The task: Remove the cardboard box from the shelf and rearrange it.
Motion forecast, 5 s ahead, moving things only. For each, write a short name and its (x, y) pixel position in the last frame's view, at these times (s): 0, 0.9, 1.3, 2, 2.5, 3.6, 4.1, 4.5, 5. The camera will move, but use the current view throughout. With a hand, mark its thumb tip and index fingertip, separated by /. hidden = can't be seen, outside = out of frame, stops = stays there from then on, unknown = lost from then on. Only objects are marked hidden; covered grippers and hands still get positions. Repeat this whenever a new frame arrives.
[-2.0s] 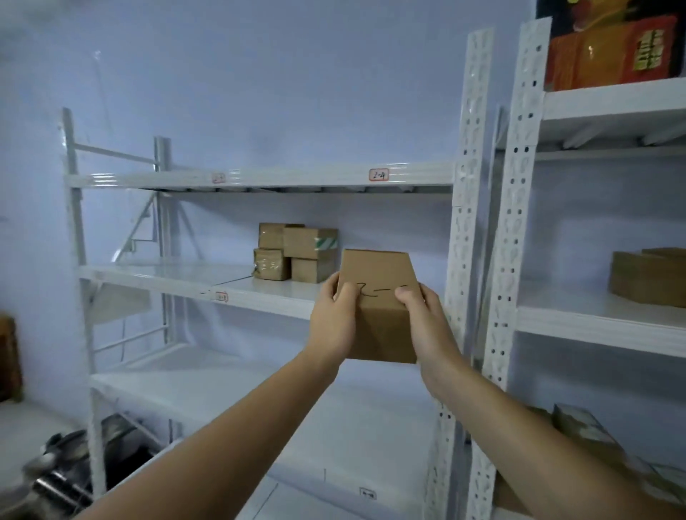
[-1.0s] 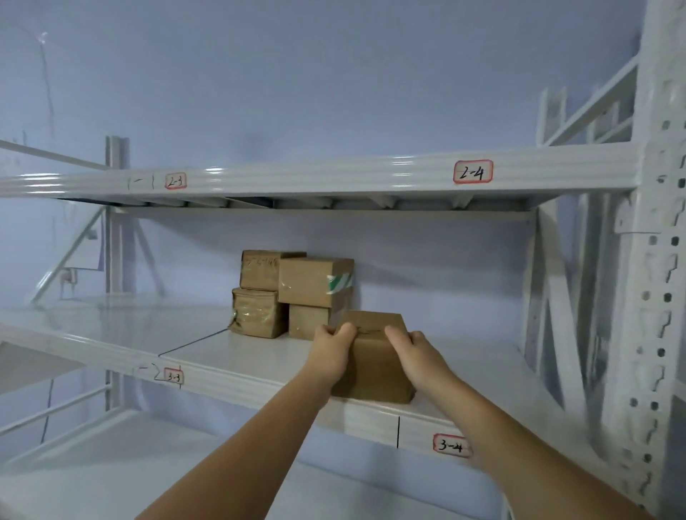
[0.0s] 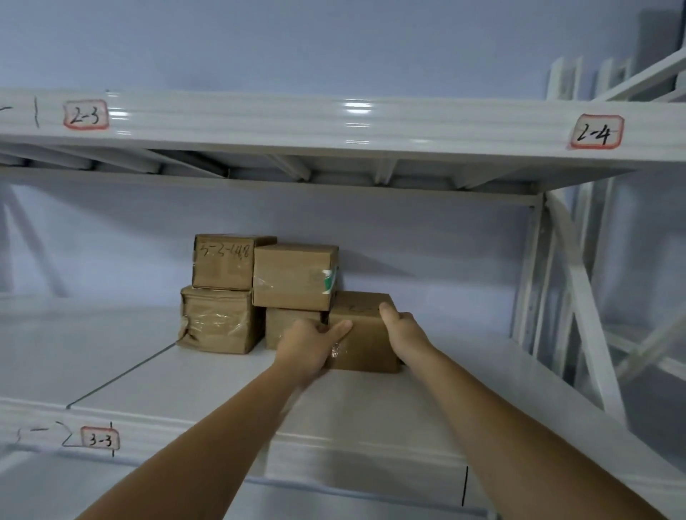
left hand: (350, 319)/(334, 346) (503, 416)/(475, 371) outside outside outside outside outside outside unknown
right hand: (382, 299)/(388, 319) (524, 431)/(515, 367) outside unknown

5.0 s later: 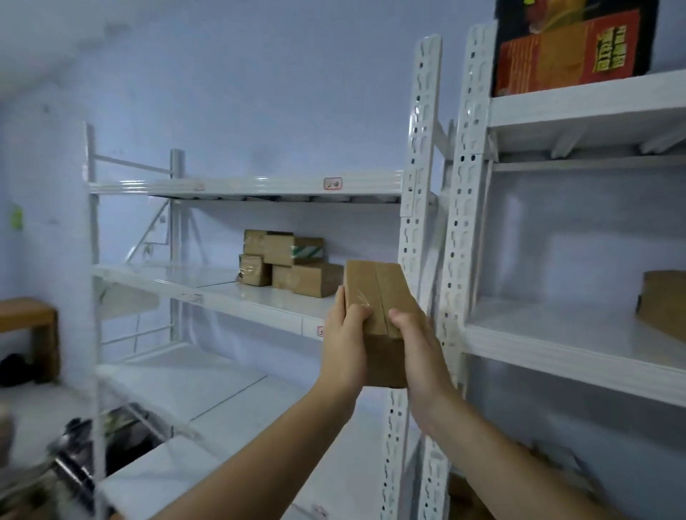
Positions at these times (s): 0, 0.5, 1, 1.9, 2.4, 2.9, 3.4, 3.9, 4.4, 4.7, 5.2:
small taped cardboard box: (378, 322) (204, 325) (245, 279) (315, 255) stops
left hand: (361, 306)/(373, 288) (180, 307)/(204, 297) (231, 262)/(242, 252) (296, 252)/(296, 254) (289, 256)/(285, 263) (298, 276)/(306, 275) (343, 345)/(370, 331) (484, 426)/(523, 409) (658, 388)/(684, 370) outside outside/(683, 292)
right hand: (385, 313)/(375, 299) (203, 308)/(203, 293) (245, 266)/(249, 260) (302, 253)/(320, 238) (312, 253)/(327, 250) (306, 281)/(320, 270) (359, 351)/(395, 330) (517, 463)/(572, 435) outside outside outside

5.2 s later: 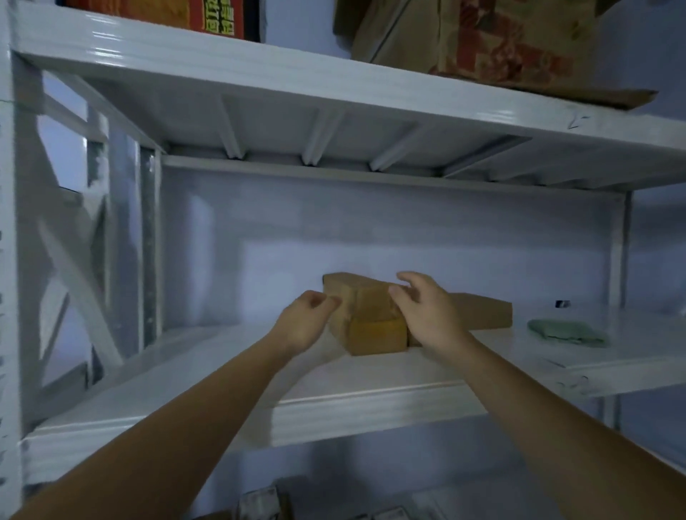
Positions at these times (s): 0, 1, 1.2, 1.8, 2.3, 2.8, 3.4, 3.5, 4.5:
long cardboard box with yellow tape: (366, 313) (354, 298) (350, 302) (248, 433) hidden hidden outside outside outside
left hand: (337, 296)/(328, 298) (337, 262)/(348, 277) (330, 270)/(346, 282) (190, 412)/(234, 415) unknown
right hand: (393, 284)/(397, 273) (375, 263)/(353, 282) (377, 275)/(350, 289) (301, 413)/(261, 402) unknown

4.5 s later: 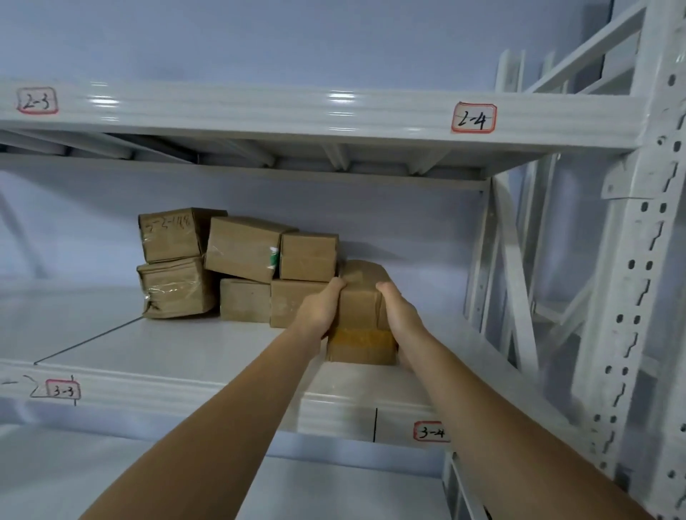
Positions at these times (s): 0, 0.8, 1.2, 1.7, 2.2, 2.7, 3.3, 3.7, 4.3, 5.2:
long cardboard box with yellow tape: (361, 313) (365, 310) (373, 309) (384, 308) stops
left hand: (345, 275)/(345, 297) (340, 265)/(348, 298) (352, 266)/(357, 299) (414, 302)/(407, 299) outside outside outside outside outside unknown
right hand: (378, 279)/(369, 297) (391, 274)/(392, 299) (400, 273)/(395, 305) (473, 351)/(469, 305) outside outside outside outside outside unknown

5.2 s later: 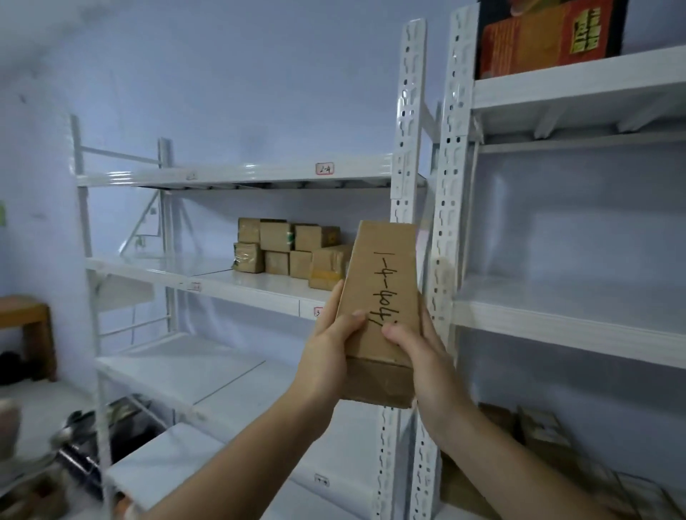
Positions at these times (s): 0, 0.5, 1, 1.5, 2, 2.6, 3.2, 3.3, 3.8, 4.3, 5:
long cardboard box marked 1-4-4047: (381, 313) (335, 290) (358, 287) (362, 278) stops
left hand: (359, 309)/(356, 274) (313, 282)/(318, 265) (341, 273)/(339, 277) (347, 259)/(340, 282) (339, 268)/(334, 284) (369, 289)/(387, 270) (575, 373)/(590, 345) (629, 390)/(642, 360) outside outside outside
right hand: (387, 322)/(393, 283) (333, 285)/(350, 273) (338, 273)/(350, 268) (355, 264)/(373, 275) (359, 259)/(381, 269) (380, 290)/(394, 272) (631, 405)/(666, 376) outside outside outside outside

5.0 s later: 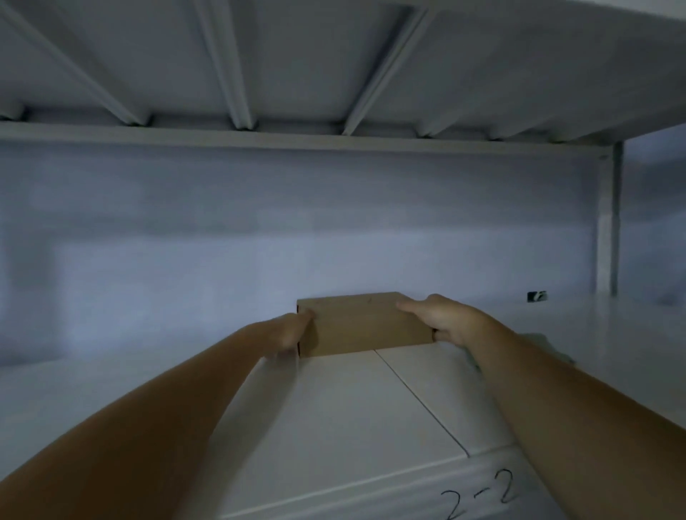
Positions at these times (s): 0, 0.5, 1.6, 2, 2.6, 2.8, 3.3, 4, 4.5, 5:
flat cardboard box marked 3-2: (364, 324) (333, 291) hidden hidden hidden hidden outside hidden hidden hidden
left hand: (307, 304)/(297, 326) (253, 271)/(276, 281) unknown
right hand: (391, 299)/(411, 313) (378, 281)/(380, 282) unknown

